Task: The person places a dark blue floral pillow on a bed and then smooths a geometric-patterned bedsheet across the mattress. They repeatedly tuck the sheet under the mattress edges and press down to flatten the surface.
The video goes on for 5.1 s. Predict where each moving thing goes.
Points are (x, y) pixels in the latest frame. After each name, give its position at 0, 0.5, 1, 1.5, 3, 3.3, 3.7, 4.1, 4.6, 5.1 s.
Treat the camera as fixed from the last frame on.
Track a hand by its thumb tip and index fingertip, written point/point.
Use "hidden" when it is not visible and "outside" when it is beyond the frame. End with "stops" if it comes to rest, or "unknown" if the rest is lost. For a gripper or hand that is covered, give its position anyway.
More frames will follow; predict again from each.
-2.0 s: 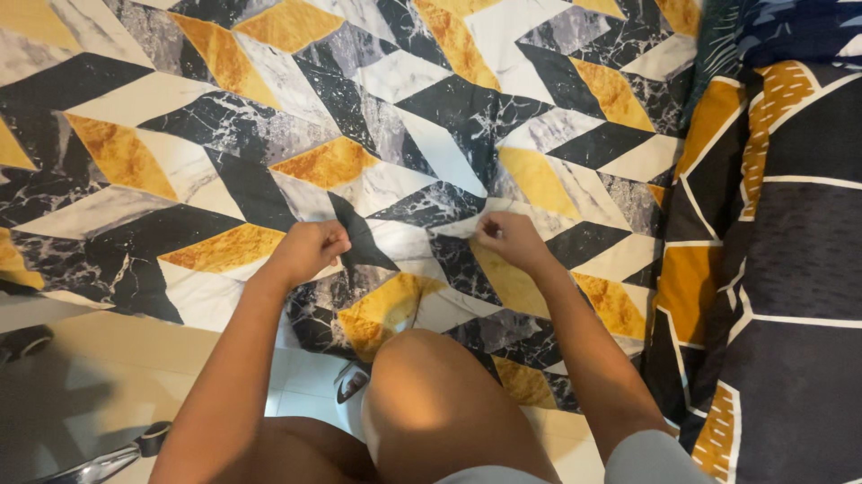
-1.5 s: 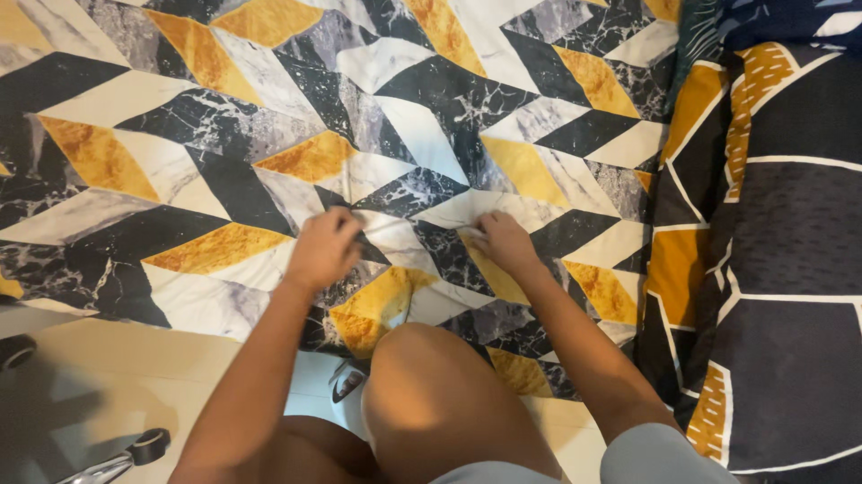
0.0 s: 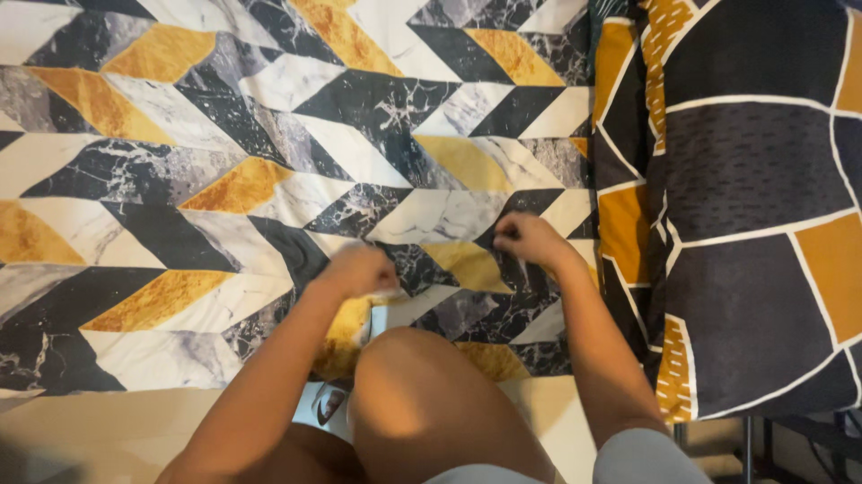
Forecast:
geometric-patterned bedsheet: (317, 181) (278, 174) (244, 171) (232, 157) (186, 112) (166, 102) (146, 90) (133, 86) (102, 71) (113, 67)
left hand: (390, 281)/(387, 276) (238, 221)/(199, 221) (201, 240)/(191, 247) (153, 257)/(127, 269) (100, 248)/(68, 259) (94, 253)/(89, 260) (103, 256)/(53, 265) (103, 251)/(102, 254) (61, 281)/(60, 292) (63, 244)/(59, 249)
right hand: (503, 237)/(508, 226) (509, 182)/(519, 179) (510, 180)/(526, 176) (308, 231)/(294, 189) (233, 253)/(246, 167) (233, 247)/(247, 164) (218, 235)/(226, 141) (167, 241)/(164, 132) (152, 219)/(181, 115) (149, 215)/(188, 115)

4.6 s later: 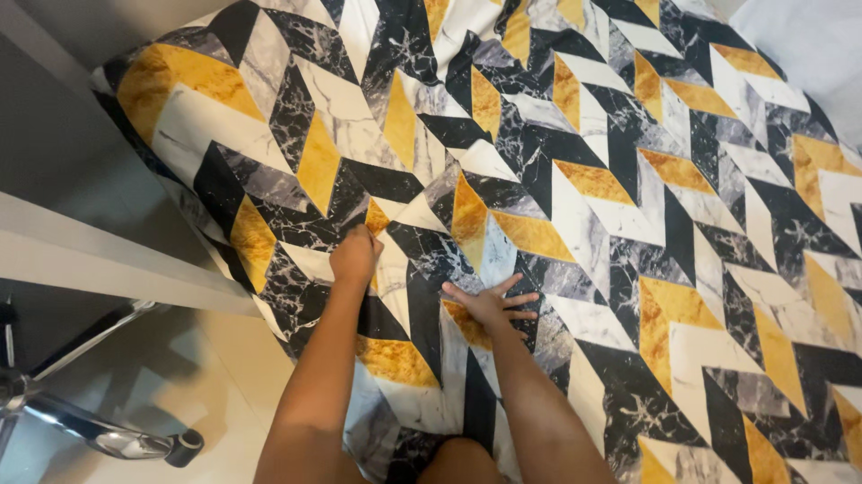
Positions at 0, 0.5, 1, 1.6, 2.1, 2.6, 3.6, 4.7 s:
geometric-patterned bedsheet: (539, 235) (537, 228) (537, 212) (531, 203) (527, 199) (523, 189) (511, 176) (517, 167)
left hand: (375, 235)/(365, 234) (392, 211)/(386, 208) (369, 191)/(359, 190) (368, 187)/(361, 195) (369, 184)/(363, 184) (346, 160)/(337, 162) (329, 140)/(315, 135) (324, 135)/(315, 138)
right hand: (445, 287)/(524, 278) (447, 283)/(526, 281) (445, 275)/(524, 276) (404, 247)/(467, 202) (404, 247)/(466, 204) (407, 246)/(467, 202) (408, 228)/(477, 194) (413, 224)/(481, 192)

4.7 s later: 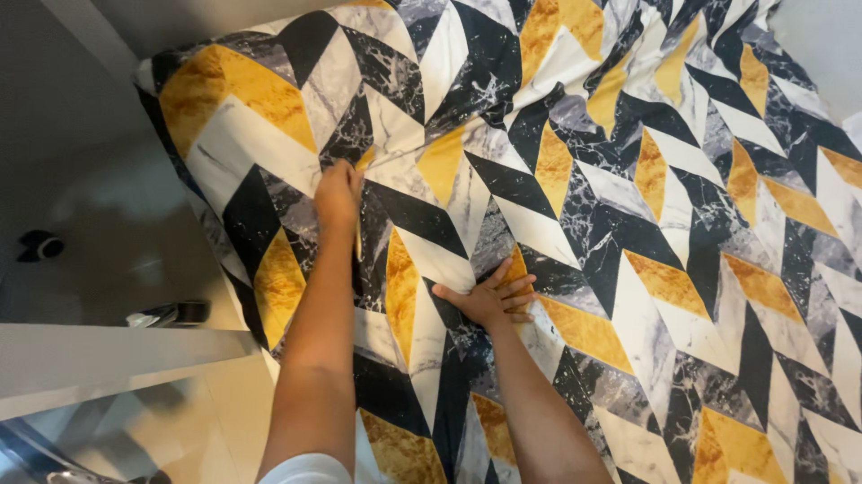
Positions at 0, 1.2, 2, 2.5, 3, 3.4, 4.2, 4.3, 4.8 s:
geometric-patterned bedsheet: (559, 249) (548, 247) (540, 249) (544, 252) (566, 268) (570, 317) (628, 453) (621, 462) outside
left hand: (358, 173)/(347, 174) (443, 318)/(430, 275) (262, 264)/(249, 263) (445, 365)/(450, 331) (337, 280)/(314, 264) (363, 310)/(311, 277) (385, 425)/(361, 355) (386, 424)/(363, 353) (372, 419)/(315, 396)
right hand: (435, 288)/(514, 264) (446, 286)/(520, 254) (447, 283)/(520, 251) (451, 278)/(520, 247) (384, 330)/(400, 303) (451, 376)/(454, 355) (422, 481)/(432, 443) outside/(411, 479) outside

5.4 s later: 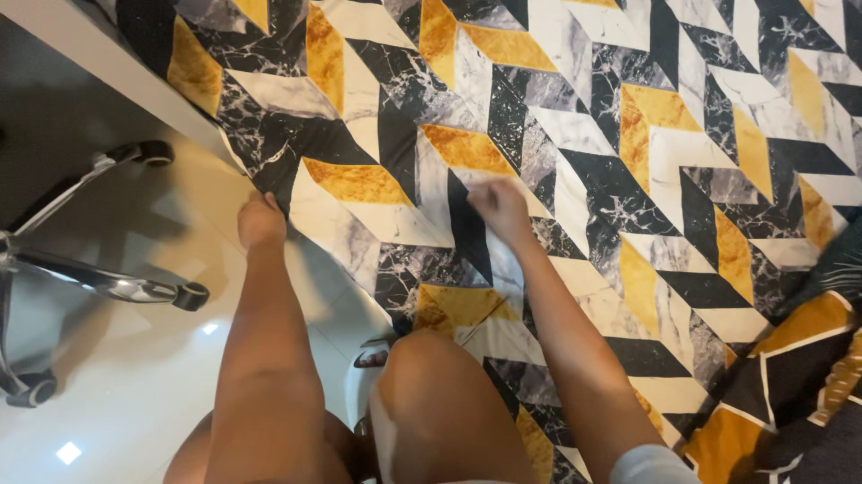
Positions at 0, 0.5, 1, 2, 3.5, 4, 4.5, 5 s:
geometric-patterned bedsheet: (525, 155) (535, 186) (502, 178) (555, 206) (599, 205) (618, 210) (598, 157) (561, 128)
left hand: (271, 194)/(260, 198) (417, 284)/(430, 243) (415, 286)/(414, 282) (511, 297)/(541, 284) (527, 322)/(559, 320) (535, 232)/(550, 175) (513, 157)/(503, 88) (461, 123)/(433, 55)
right hand: (466, 201)/(471, 191) (442, 261)/(446, 259) (486, 312)/(499, 304) (522, 374)/(526, 368) (549, 436)/(546, 430) (565, 339)/(589, 338) (531, 221)/(554, 208) (638, 300)/(677, 307)

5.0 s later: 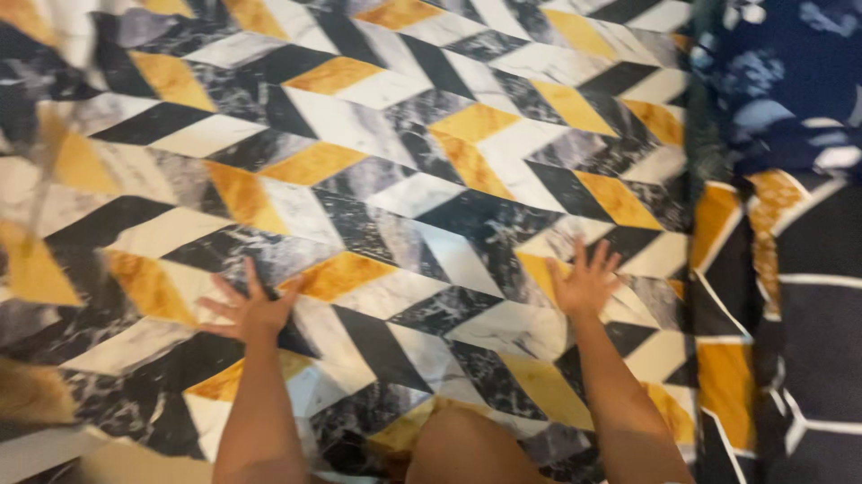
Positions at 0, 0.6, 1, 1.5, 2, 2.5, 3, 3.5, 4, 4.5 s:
geometric-patterned bedsheet: (370, 215) (334, 201) (299, 201) (270, 179) (251, 183) (256, 178) (257, 182) (275, 157) (275, 126) (278, 123)
left hand: (304, 278)/(247, 256) (266, 280)/(213, 274) (198, 263)/(144, 264) (139, 266)/(95, 263) (151, 259)/(111, 255) (149, 256)/(84, 270) (140, 260)/(103, 252) (182, 179)/(138, 173) (206, 157)/(132, 179) (219, 177)/(150, 196)
right hand: (550, 259)/(583, 235) (346, 266)/(356, 232) (294, 219)/(281, 194) (197, 216)/(197, 188) (238, 97)/(243, 72) (112, 274)/(104, 269) (321, 98)/(345, 69) (186, 181)/(161, 160) (171, 106)/(157, 79) (148, 108)/(148, 72)

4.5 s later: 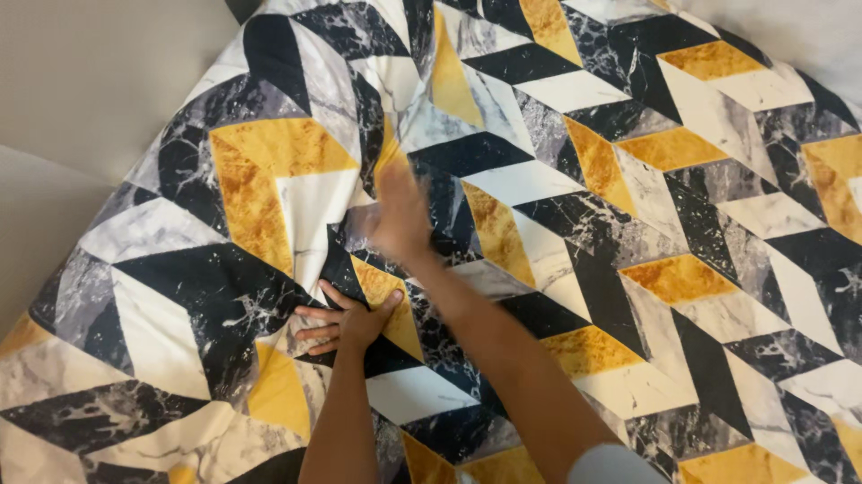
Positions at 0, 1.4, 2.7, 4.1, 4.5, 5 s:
geometric-patterned bedsheet: (492, 276) (520, 303) (636, 417) (756, 441) (732, 410) (719, 417)
left hand: (397, 299)/(320, 289) (398, 293)/(317, 280) outside/(604, 458) outside/(732, 451) outside/(707, 424) (741, 473)/(713, 394)
right hand: (366, 217)/(383, 175) (556, 248)/(600, 237) (681, 467)/(709, 448) outside outside (763, 474)/(810, 445)

